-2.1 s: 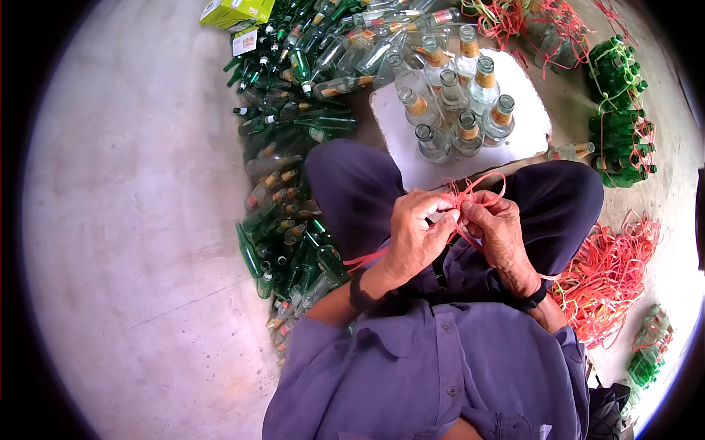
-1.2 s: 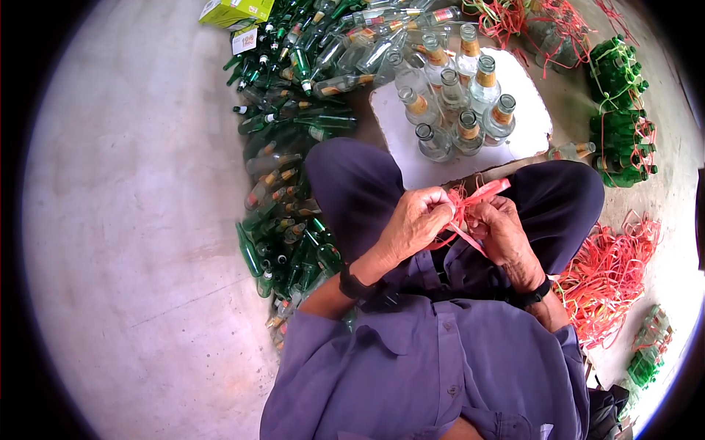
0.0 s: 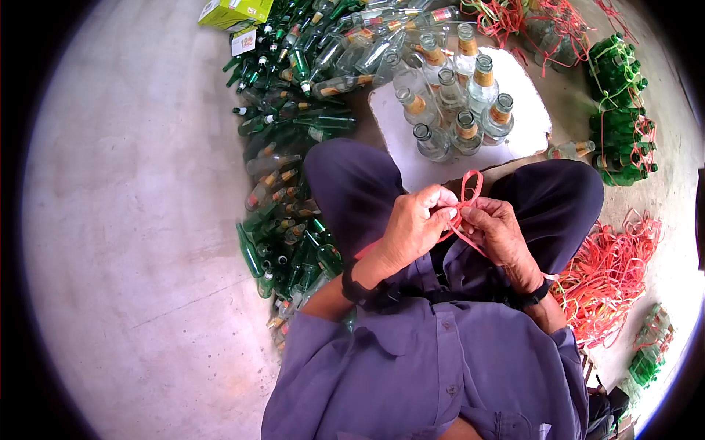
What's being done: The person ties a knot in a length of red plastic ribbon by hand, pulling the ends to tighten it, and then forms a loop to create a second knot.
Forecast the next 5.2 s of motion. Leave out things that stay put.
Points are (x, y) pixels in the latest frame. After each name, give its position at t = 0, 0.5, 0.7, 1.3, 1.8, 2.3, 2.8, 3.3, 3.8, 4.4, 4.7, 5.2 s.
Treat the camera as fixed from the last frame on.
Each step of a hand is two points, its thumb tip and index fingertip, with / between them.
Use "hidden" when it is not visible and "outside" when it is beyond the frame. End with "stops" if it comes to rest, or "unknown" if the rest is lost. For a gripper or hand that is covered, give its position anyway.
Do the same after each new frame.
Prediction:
red plastic ribbon: (462, 208) (462, 208) (461, 214) (465, 221) (462, 228) (465, 223) (467, 222) (468, 226) (465, 230) (467, 214) (470, 213) (472, 208)
left hand: (448, 206)/(451, 201) (454, 210)/(456, 203) (453, 211)/(456, 204) (457, 213)/(462, 210) (457, 215)/(461, 209) (454, 215)/(458, 213) (460, 217)/(462, 213) (461, 218)/(464, 212) (461, 219)/(464, 216) (458, 207)/(458, 203) (461, 207)/(462, 200) (463, 209)/(464, 198)
right hand: (466, 208)/(458, 211) (466, 212)/(468, 205) (465, 215)/(464, 212) (479, 200)/(475, 212) (467, 213)/(472, 217) (504, 187)/(498, 197) (473, 221)/(473, 212) (473, 221)/(474, 221) (472, 215)/(475, 220) (495, 203)/(493, 208) (481, 215)/(481, 218) (477, 211)/(473, 213)

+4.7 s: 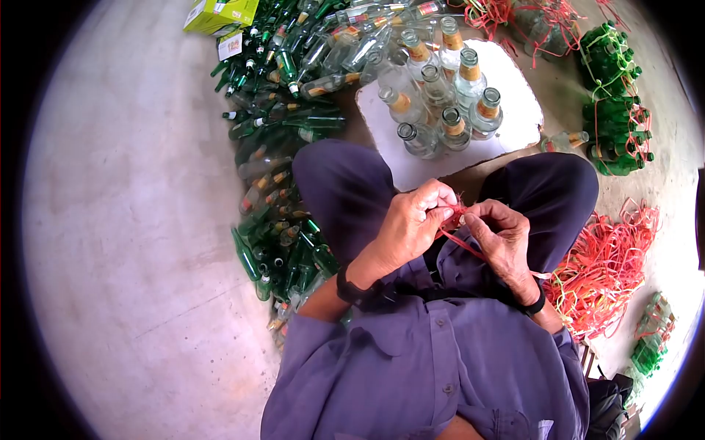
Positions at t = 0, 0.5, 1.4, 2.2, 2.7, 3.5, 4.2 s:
right hand: (469, 214)/(470, 218) (466, 210)/(462, 213) (463, 208)/(460, 210) (459, 217)/(456, 215) (457, 214)/(456, 212) stops

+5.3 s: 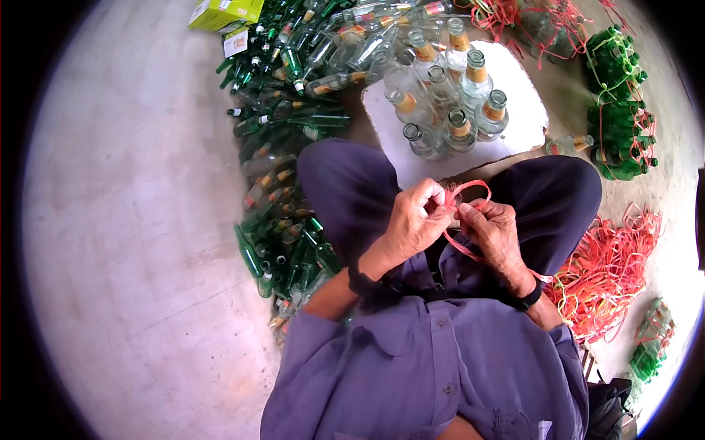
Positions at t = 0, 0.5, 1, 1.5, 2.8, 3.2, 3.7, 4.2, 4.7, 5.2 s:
red plastic ribbon: (453, 203) (464, 204) (463, 201) (464, 201) (461, 204) (464, 204) (462, 209) (461, 213) (464, 208) (461, 222)
left hand: (442, 206)/(439, 201) (454, 212)/(451, 207) (455, 208)/(452, 203) (448, 203)/(445, 199) (449, 203)/(447, 199) (454, 205)/(452, 200) (452, 202)/(453, 196) (449, 205)/(448, 205) (454, 204)/(450, 201) (454, 210)/(451, 207)
right hand: (463, 205)/(457, 218) (467, 211)/(467, 218) (470, 202)/(467, 209) (476, 194)/(478, 207) (470, 200)/(467, 208) (473, 196)/(470, 206) (467, 198)/(464, 206) (467, 196)/(463, 204) (471, 213)/(473, 205) (469, 220)/(469, 211)

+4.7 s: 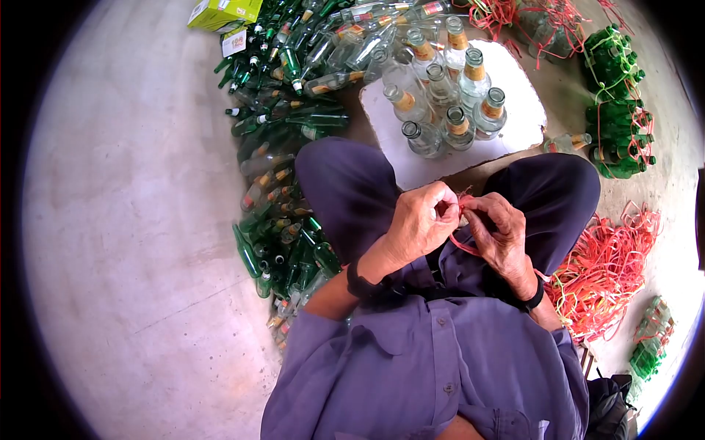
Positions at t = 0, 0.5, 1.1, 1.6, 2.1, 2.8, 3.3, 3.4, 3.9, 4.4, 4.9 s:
left hand: (453, 202)/(449, 198) (453, 207)/(450, 204) (453, 212)/(451, 210) (453, 209)/(451, 207) (451, 210)/(450, 210) (453, 214)/(451, 217) (457, 210)/(457, 206) (458, 208)/(459, 201) (455, 211)/(454, 207) stops
right hand: (470, 210)/(472, 202) (468, 218)/(468, 208) (469, 218)/(476, 220) (471, 216)/(473, 213) (466, 221)/(471, 217) stops

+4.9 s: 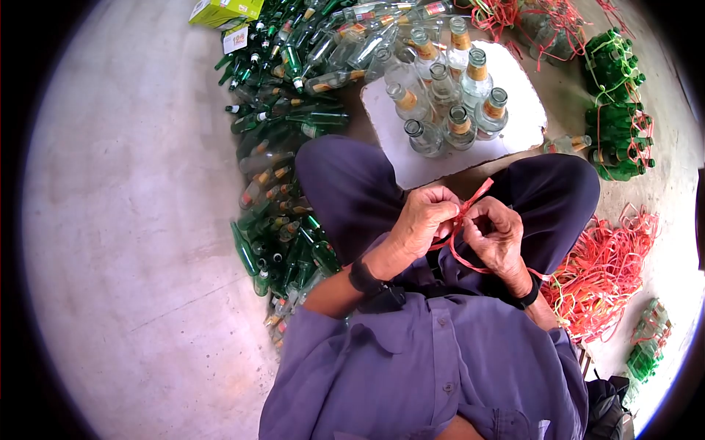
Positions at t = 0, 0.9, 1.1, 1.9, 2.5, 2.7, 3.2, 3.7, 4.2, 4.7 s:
left hand: (456, 202)/(457, 207) (459, 205)/(457, 199) (459, 205)/(455, 201) (462, 213)/(460, 210) (458, 206)/(456, 204) (458, 208)/(456, 206) (469, 211)/(469, 195) (456, 201)/(463, 196) (463, 206)/(462, 200) (462, 207)/(463, 208)

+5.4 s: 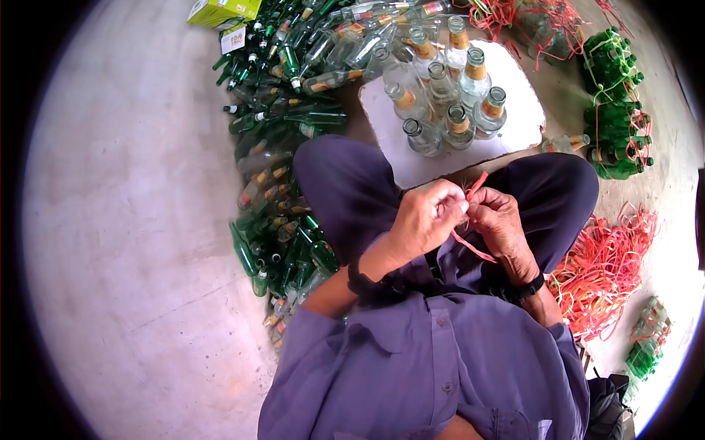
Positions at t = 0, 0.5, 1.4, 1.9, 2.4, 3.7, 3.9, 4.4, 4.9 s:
left hand: (461, 200)/(458, 195) (456, 204)/(457, 207) (454, 211)/(453, 212) (452, 206)/(448, 205) (458, 215)/(457, 213) (459, 196)/(459, 201) (459, 197)/(458, 202) (456, 195)/(457, 203) (457, 208)/(459, 198)

